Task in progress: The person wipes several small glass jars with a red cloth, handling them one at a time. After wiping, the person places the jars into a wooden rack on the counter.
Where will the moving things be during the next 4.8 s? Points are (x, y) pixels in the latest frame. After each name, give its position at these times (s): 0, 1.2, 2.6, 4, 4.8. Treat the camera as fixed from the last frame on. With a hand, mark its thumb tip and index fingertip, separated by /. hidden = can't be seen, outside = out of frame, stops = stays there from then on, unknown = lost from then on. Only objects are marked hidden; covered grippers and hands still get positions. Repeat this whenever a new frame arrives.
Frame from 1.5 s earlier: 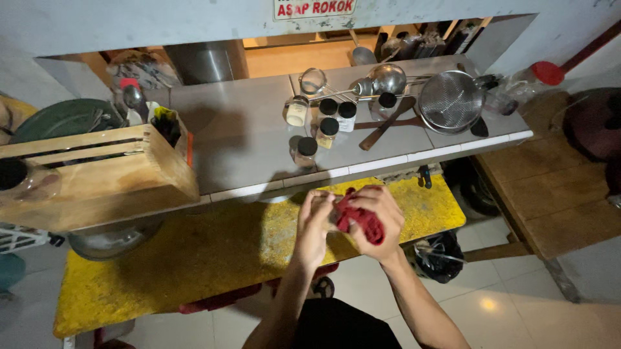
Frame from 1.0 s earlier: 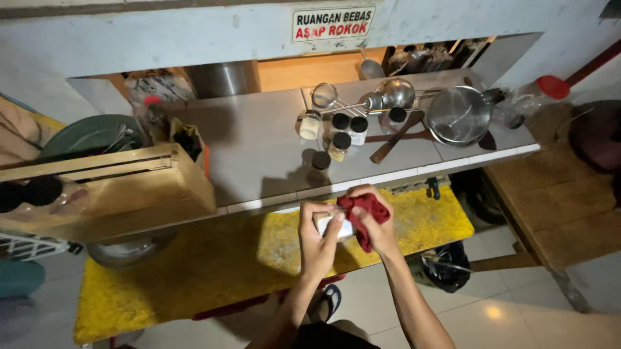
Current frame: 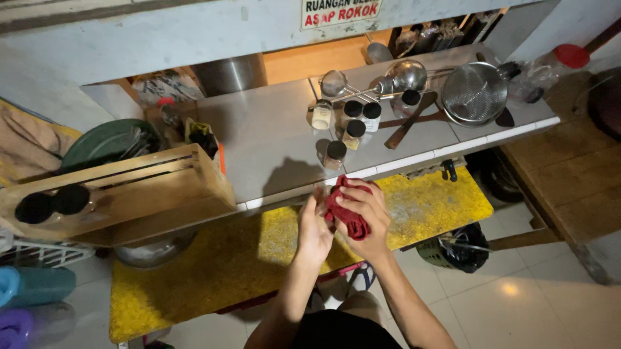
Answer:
red cloth: (348, 207) (357, 164) (307, 157) (274, 163) (274, 163)
black-lidded glass jar with tan powder: (326, 206) (323, 178) (287, 195) (283, 183) (234, 203)
left hand: (313, 193)/(325, 188) (305, 174)/(311, 164) (278, 202)/(272, 191) (278, 192)/(261, 181) (236, 220)/(212, 205)
right hand: (334, 216)/(341, 199) (351, 154)/(355, 143) (311, 150)/(317, 141) (300, 186)/(290, 178) (252, 222)/(241, 193)

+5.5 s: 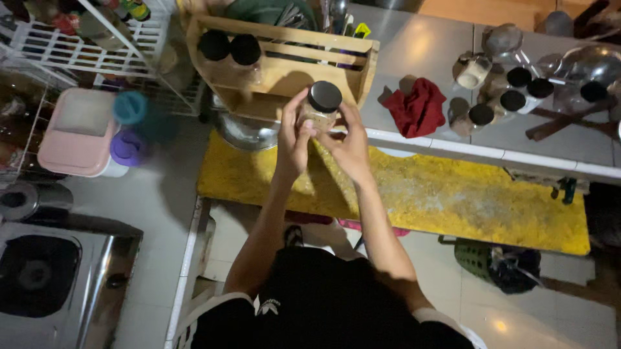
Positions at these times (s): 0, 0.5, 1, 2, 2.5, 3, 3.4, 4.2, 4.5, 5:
black-lidded glass jar with tan powder: (321, 107) (297, 66) (291, 59) (287, 57) (287, 72) stops
left hand: (308, 120)/(302, 93) (247, 83)/(204, 65) (235, 75)/(193, 48) (247, 76)/(193, 51) (259, 101)/(210, 77) (331, 151)/(298, 124) (400, 188)/(383, 157) (468, 202)/(466, 171) (460, 187)/(457, 158) (445, 153)/(448, 119)
right hand: (313, 130)/(329, 94) (293, 93)/(310, 58) (292, 87)/(307, 57) (283, 87)/(304, 51) (297, 96)/(317, 68) (357, 155)/(362, 142) (433, 201)/(443, 188) (519, 221)/(526, 211) (497, 205)/(505, 194) (470, 173)/(482, 158)

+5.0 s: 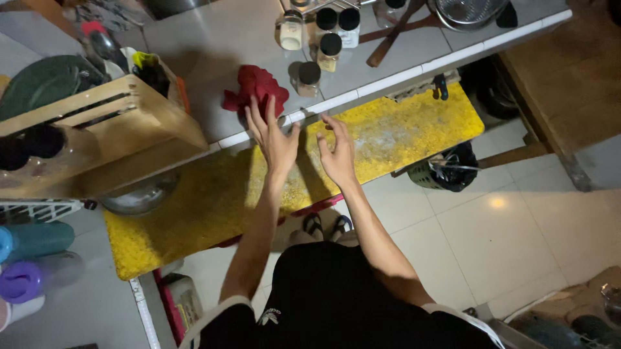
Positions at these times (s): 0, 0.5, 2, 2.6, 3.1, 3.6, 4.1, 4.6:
red cloth: (256, 91) (263, 90) (503, 49) (497, 46) (507, 32) (546, 5) (490, 40) (455, 58)
black-lidded clear glass jar: (390, 10) (390, 10) (390, 10) (395, 11) (405, 10) (451, 5) (427, 40) (386, 59)
left hand: (298, 124)/(272, 96) (272, 112)/(258, 85) (459, 60)/(453, 43) (406, 24)/outside (397, 18)/(393, 13) (432, 12)/outside (427, 47)/(422, 39) (391, 73)/(374, 63)
right hand: (321, 135)/(322, 116) (316, 127)/(322, 107) (502, 56)/(511, 43) (495, 49)/(498, 37) (514, 25)/(510, 11) (534, 26)/outside (485, 56)/(484, 28) (450, 63)/(463, 39)

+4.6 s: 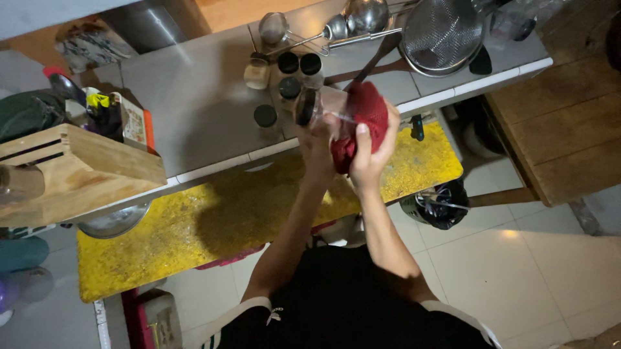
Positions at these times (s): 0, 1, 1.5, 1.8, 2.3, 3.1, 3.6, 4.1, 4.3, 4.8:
red cloth: (362, 124) (397, 96) (417, 82) (417, 104) (440, 70) (427, 96) (424, 84) (412, 104) (419, 106) (392, 111)
black-lidded clear glass jar: (323, 110) (354, 88) (378, 86) (378, 92) (398, 92) (387, 92) (401, 100) (378, 103) (376, 104) (359, 117)
left hand: (327, 123)/(315, 111) (362, 99)/(358, 91) (388, 94)/(358, 76) (379, 96)/(372, 88) (401, 99)/(383, 87) (395, 94)/(380, 81) (399, 94)/(380, 70) (362, 93)/(352, 87) (368, 92)/(354, 83) (352, 104)/(341, 94)
right hand: (362, 127)/(378, 102) (436, 94)/(410, 72) (449, 75)/(427, 60) (434, 108)/(428, 88) (471, 68)/(451, 54) (428, 94)/(430, 81) (421, 79)/(414, 57) (403, 113)/(405, 98) (406, 113)/(424, 81) (380, 110)/(385, 82)

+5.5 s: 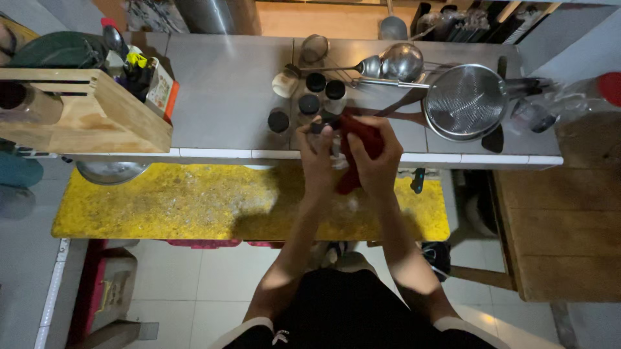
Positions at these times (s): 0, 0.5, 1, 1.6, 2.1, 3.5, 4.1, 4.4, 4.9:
red cloth: (360, 147) (338, 165) (335, 174) (340, 164) (330, 168) (358, 153) (342, 155) (348, 153) (351, 152)
black-lidded clear glass jar: (330, 139) (315, 140) (314, 137) (314, 144) (316, 134) (334, 132) (321, 125) (324, 126) (326, 128)
left hand: (326, 129)/(322, 125) (311, 132)/(310, 125) (304, 124)/(306, 124) (294, 125)/(309, 119) (300, 125)/(307, 128) (334, 124)/(327, 113) (323, 119)/(315, 111) (329, 123)/(316, 114) (314, 128)/(314, 103)
right hand: (352, 135)/(357, 122) (330, 162)/(340, 148) (335, 171)/(341, 162) (350, 144)/(348, 138) (320, 173)/(329, 158) (366, 132)/(363, 122) (337, 160)/(342, 144) (348, 144)/(353, 135) (359, 136)/(360, 126)

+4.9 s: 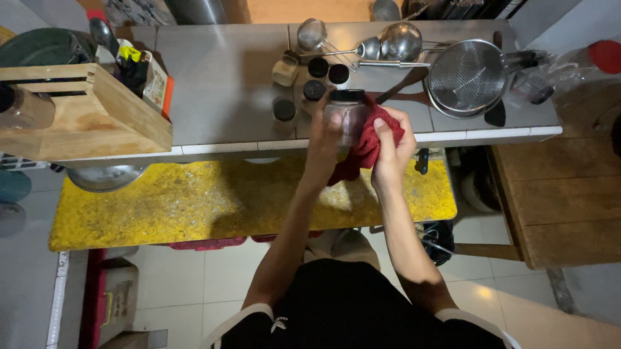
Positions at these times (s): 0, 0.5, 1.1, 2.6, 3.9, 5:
red cloth: (372, 139) (360, 143) (370, 145) (366, 159) (378, 159) (355, 166)
black-lidded clear glass jar: (345, 115) (341, 113) (342, 122) (343, 120) (350, 132) (337, 125)
left hand: (336, 116)/(330, 91) (336, 117)/(330, 89) (339, 122)/(332, 102) (334, 123)/(324, 100) (354, 140)/(332, 106) (332, 136)/(316, 102)
right hand: (380, 121)/(379, 112) (352, 147)/(360, 130) (374, 127)/(372, 119) (357, 163)/(365, 145) (379, 148)/(381, 138) (343, 170)/(348, 157)

